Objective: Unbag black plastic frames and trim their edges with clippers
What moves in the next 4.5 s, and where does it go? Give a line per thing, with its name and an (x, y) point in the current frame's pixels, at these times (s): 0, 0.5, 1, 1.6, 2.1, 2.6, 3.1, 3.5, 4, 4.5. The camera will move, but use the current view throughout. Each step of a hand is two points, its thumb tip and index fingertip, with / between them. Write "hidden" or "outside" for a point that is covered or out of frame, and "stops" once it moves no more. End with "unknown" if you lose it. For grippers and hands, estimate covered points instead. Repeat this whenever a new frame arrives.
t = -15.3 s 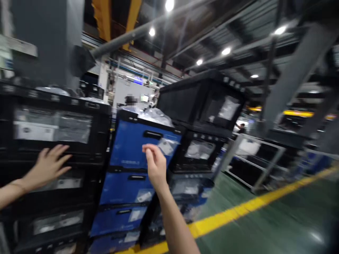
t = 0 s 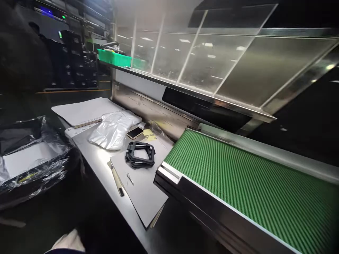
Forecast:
black plastic frame: (140, 150) (140, 150) (140, 150) (132, 145) (117, 142) (88, 130) (86, 127) (88, 128) (87, 144) (89, 144)
black plastic frame: (140, 156) (140, 156) (140, 156) (131, 149) (99, 147) (100, 148) (142, 153) (136, 149) stops

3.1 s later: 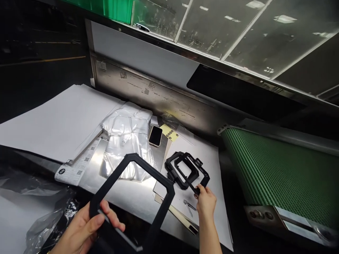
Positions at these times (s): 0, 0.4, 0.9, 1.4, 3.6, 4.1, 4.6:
black plastic frame: (132, 205) (135, 203) (161, 243) (150, 227) (149, 209) stops
small metal clippers: (190, 207) (190, 207) (190, 207) (190, 207) hidden hidden (158, 248)
left hand: (105, 210)/(108, 209) (113, 206)/(111, 203) (133, 216)/(135, 219) (127, 251)/(139, 235) outside/(153, 237) outside/(148, 225) outside/(155, 246)
right hand: (199, 181)/(196, 183) (199, 192)/(207, 189) (161, 200)/(166, 184) (168, 207)/(167, 217) unknown

